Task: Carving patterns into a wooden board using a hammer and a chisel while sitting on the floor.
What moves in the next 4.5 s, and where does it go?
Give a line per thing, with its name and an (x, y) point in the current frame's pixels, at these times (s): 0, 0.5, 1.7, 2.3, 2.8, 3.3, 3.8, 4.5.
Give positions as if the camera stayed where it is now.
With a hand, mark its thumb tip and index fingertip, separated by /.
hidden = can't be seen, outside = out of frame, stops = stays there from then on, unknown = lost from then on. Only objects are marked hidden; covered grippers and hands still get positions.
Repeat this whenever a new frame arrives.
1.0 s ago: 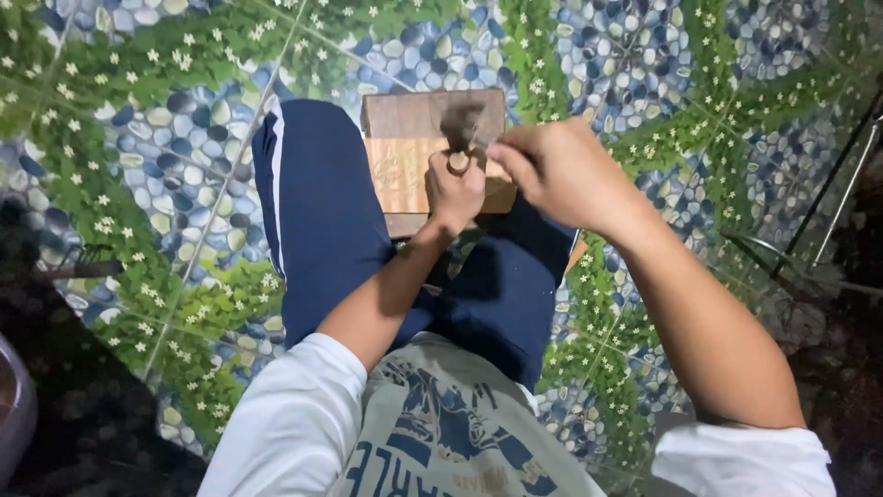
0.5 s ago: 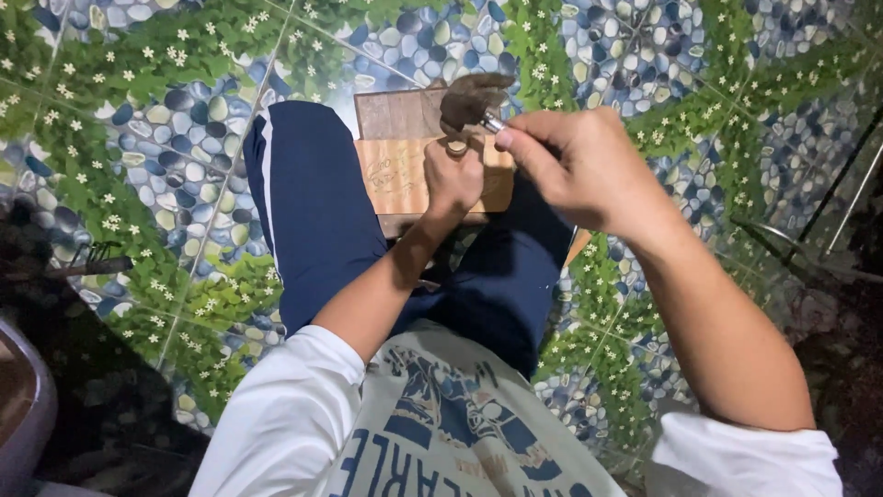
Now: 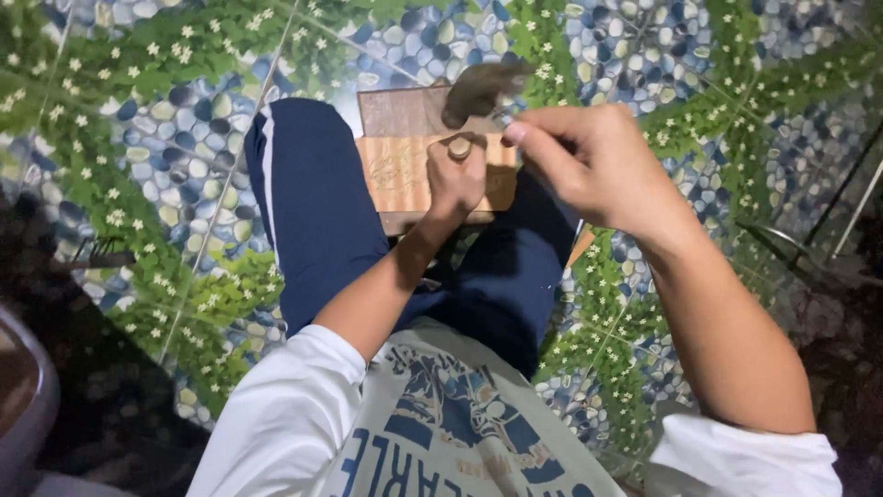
metal claw hammer: (510, 124) (517, 132) (478, 145) (552, 168) (459, 202) (438, 216) (443, 214) (449, 205)
wooden-handled chisel: (459, 148) (464, 151) (433, 168) (421, 193) (418, 204) hidden hidden hidden
left hand: (476, 144)/(479, 167) (486, 136)/(475, 166) (453, 154)/(458, 169) (448, 183)/(435, 206) (450, 197)/(449, 193) (463, 212)/(456, 204) (446, 181)/(443, 191) (443, 197)/(437, 211)
right hand: (519, 146)/(511, 164) (512, 136)/(557, 178) (482, 149)/(500, 185) (557, 181)/(536, 190) (456, 209)/(459, 227) (436, 216)/(441, 238) (449, 215)/(438, 225) (447, 214)/(453, 236)

